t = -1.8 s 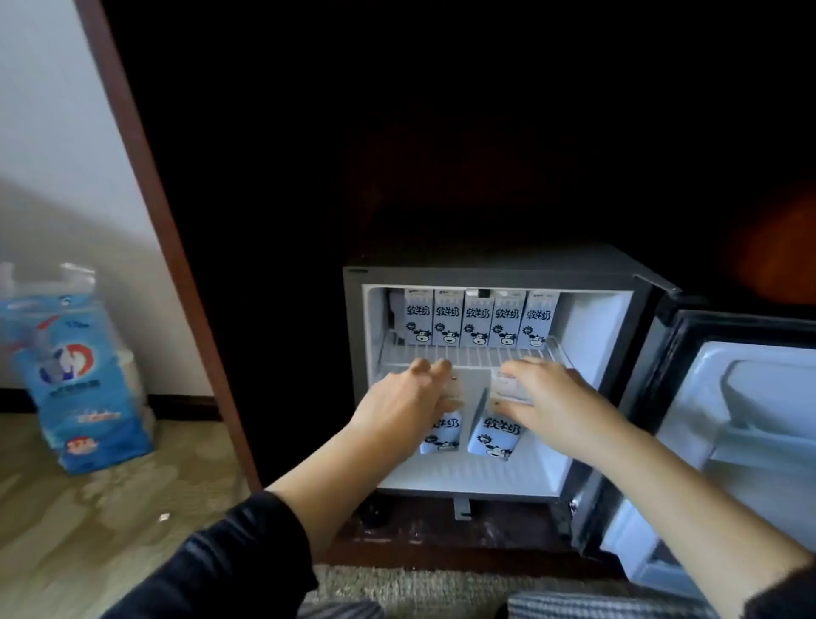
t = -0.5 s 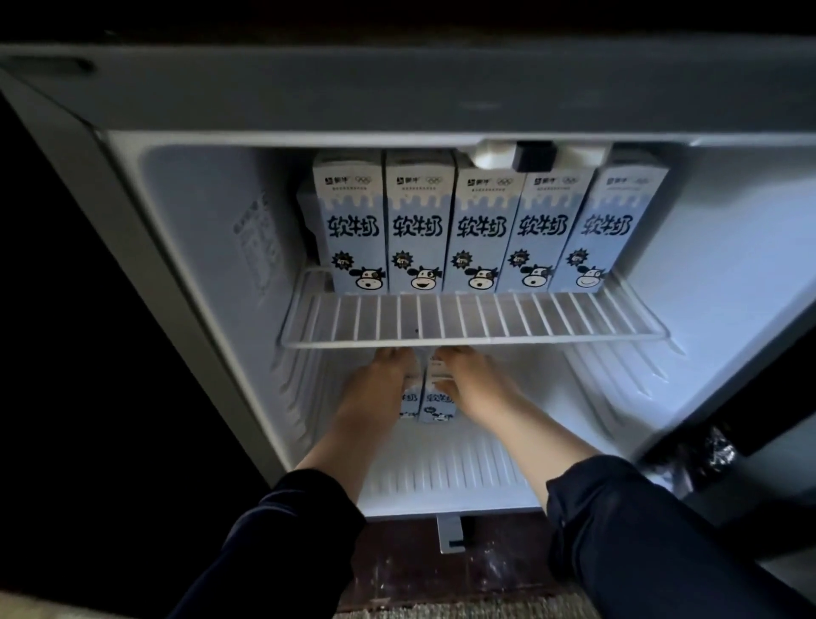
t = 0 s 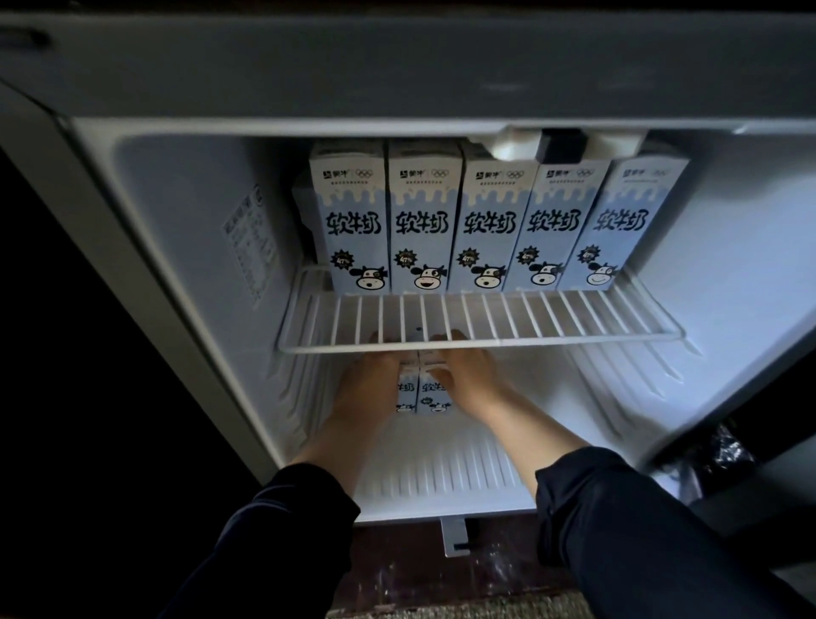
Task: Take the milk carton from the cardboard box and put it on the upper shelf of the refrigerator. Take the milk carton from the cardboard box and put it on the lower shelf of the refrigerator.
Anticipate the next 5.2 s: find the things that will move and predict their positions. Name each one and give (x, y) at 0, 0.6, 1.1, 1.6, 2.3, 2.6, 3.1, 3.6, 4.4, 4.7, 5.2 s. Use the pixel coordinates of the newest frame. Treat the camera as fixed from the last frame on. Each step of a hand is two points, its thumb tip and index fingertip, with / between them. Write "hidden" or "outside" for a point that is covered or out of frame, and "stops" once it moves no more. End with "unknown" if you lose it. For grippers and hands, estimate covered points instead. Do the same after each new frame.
blue and white milk carton: (408, 387) (408, 383) (396, 376) stops
blue and white milk carton: (438, 386) (437, 381) (433, 367) stops

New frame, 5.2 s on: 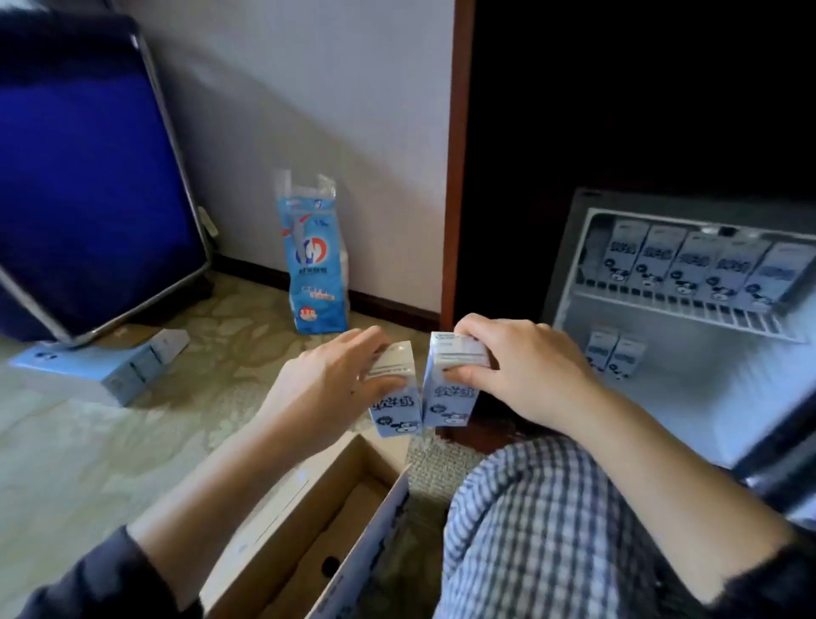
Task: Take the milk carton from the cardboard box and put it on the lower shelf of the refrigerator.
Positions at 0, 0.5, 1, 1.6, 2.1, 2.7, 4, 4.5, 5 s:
blue and white milk carton: (395, 389) (627, 331) (666, 377) (637, 376) (645, 387) (643, 388) (652, 364) stops
blue and white milk carton: (451, 379) (703, 339) (717, 379) (679, 383) (674, 389) (670, 394) (681, 373) stops
left hand: (405, 372)/(396, 345) (669, 316)/(644, 281) (701, 360)/(682, 343) (655, 363)/(642, 355) (653, 370)/(652, 361) (654, 368)/(650, 355) (623, 356)/(621, 328) stops
right hand: (434, 366)/(447, 336) (693, 327)/(712, 311) (717, 361)/(731, 358) (684, 372)/(683, 355) (677, 384)/(676, 368) (656, 379)/(659, 367) (676, 360)/(673, 343) (685, 359)/(684, 342) (683, 353)/(680, 338)

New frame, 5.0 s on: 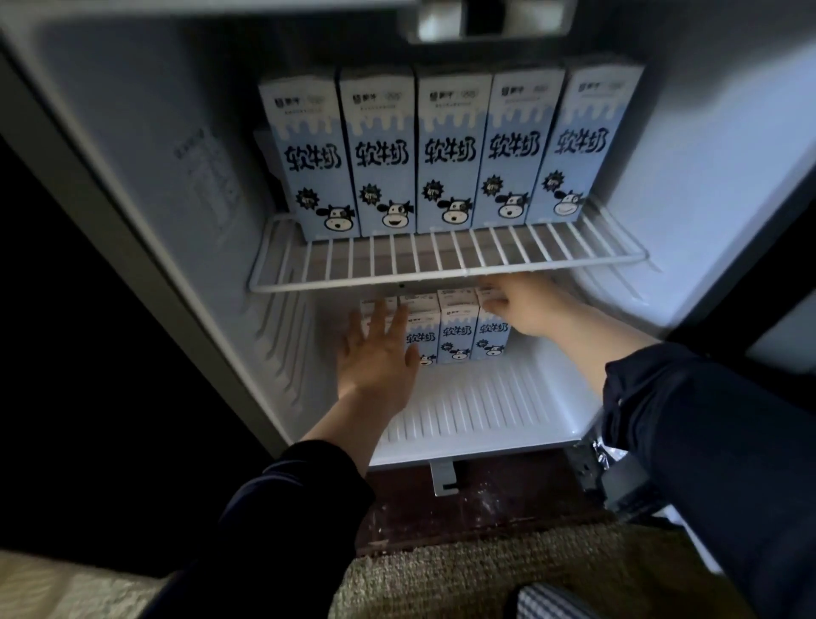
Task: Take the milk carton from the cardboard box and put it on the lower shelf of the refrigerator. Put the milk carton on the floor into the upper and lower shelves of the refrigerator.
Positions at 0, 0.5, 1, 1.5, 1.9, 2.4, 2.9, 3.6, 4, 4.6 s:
blue and white milk carton: hidden hidden hidden outside outside outside outside hidden hidden (294, 153)
blue and white milk carton: hidden hidden hidden outside outside outside outside hidden hidden (456, 114)
left hand: (414, 340)/(401, 294) (525, 393)/(496, 375) unknown
right hand: (484, 306)/(475, 281) (572, 372)/(560, 361) unknown

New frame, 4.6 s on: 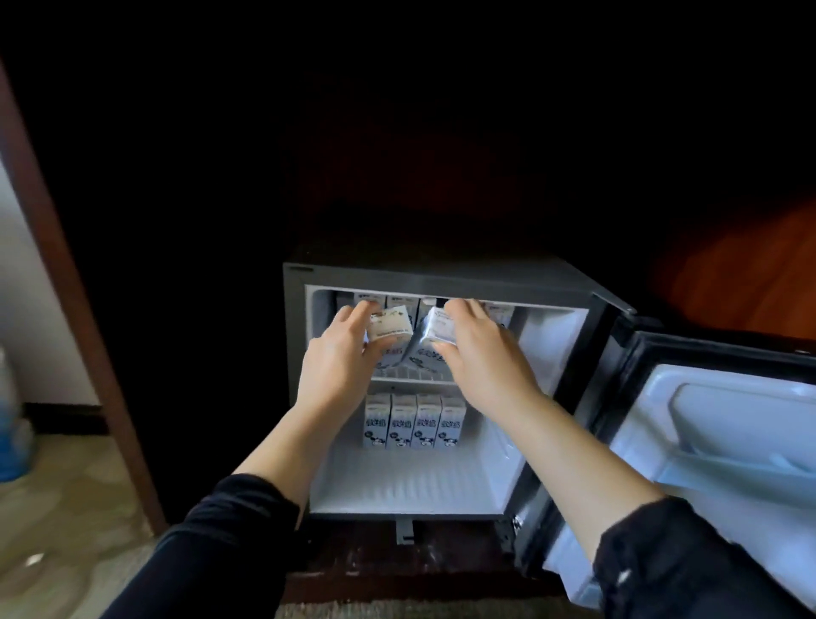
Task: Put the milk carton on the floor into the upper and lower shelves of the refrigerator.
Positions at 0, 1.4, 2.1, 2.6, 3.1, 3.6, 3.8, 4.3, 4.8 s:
blue and white milk carton: (388, 337) (366, 335) stops
blue and white milk carton: (433, 340) (402, 337) (404, 336) (397, 329) stops
left hand: (392, 330)/(376, 299) (365, 364)/(352, 331) (366, 360)/(346, 344) (436, 385)/(424, 411) outside outside outside outside outside
right hand: (432, 335)/(446, 314) (395, 359)/(404, 359) (401, 357)/(411, 364) (504, 372)/(497, 386) outside outside outside outside outside

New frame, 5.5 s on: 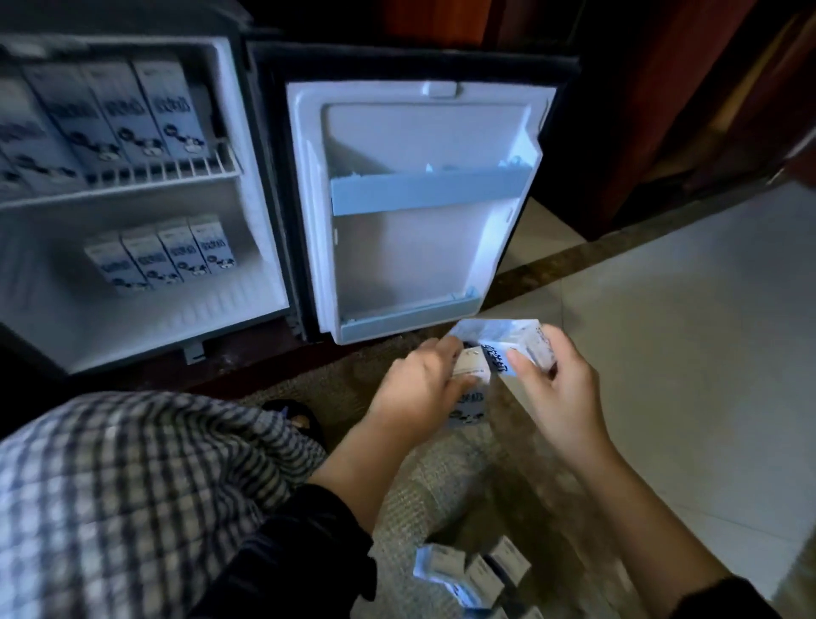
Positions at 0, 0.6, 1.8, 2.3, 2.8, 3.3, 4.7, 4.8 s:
blue and white milk carton: (468, 387) (231, 205) (80, 126) (69, 123) (70, 127) (83, 134) stops
blue and white milk carton: (505, 346) (304, 154) (123, 122) (123, 124) (140, 131) (142, 132) (134, 129) (134, 129)
left hand: (478, 373)/(466, 347) (230, 172)/(214, 136) (67, 122)/(46, 75) (36, 105)/(17, 75) (41, 128)/(30, 118) (83, 184)/(79, 146) (422, 364)/(411, 363) (446, 401)/(429, 397)
right hand: (510, 351)/(516, 339) (311, 170)/(322, 141) (124, 138)/(126, 111) (121, 118)/(123, 73) (133, 139)/(146, 145) (152, 147)/(164, 169) (451, 362)/(461, 357) (476, 400)/(481, 396)

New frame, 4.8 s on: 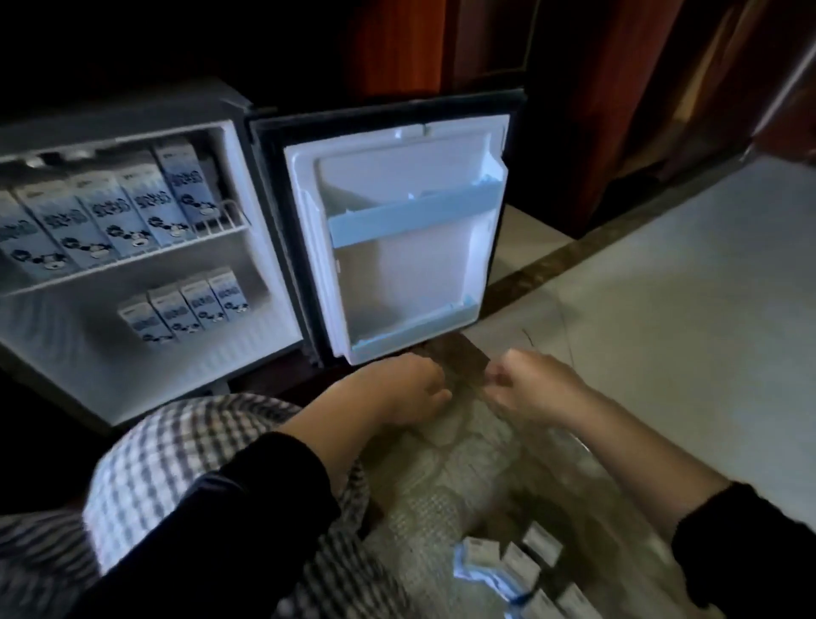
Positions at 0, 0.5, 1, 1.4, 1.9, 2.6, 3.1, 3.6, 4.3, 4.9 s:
blue and white milk carton: (541, 545) (541, 545) (540, 530) (548, 461) (494, 362) (170, 242) (139, 196) (155, 183) (175, 187) (186, 186)
left hand: (451, 389)/(437, 390) (499, 507)/(480, 493) (506, 530)/(486, 518) (519, 483)/(499, 437) (494, 377)/(481, 354) (223, 267)/(195, 259) (182, 228)/(171, 240) (187, 235)/(185, 218) (193, 247)/(193, 215) (193, 255)/(192, 222)
right hand: (479, 387)/(484, 384) (537, 523)/(543, 527) (538, 535)/(550, 540) (548, 452)/(547, 440) (478, 325)/(487, 313) (140, 222)/(225, 218) (141, 176)/(193, 173) (161, 166)/(188, 154) (176, 180)/(194, 167) (214, 210)/(227, 217)

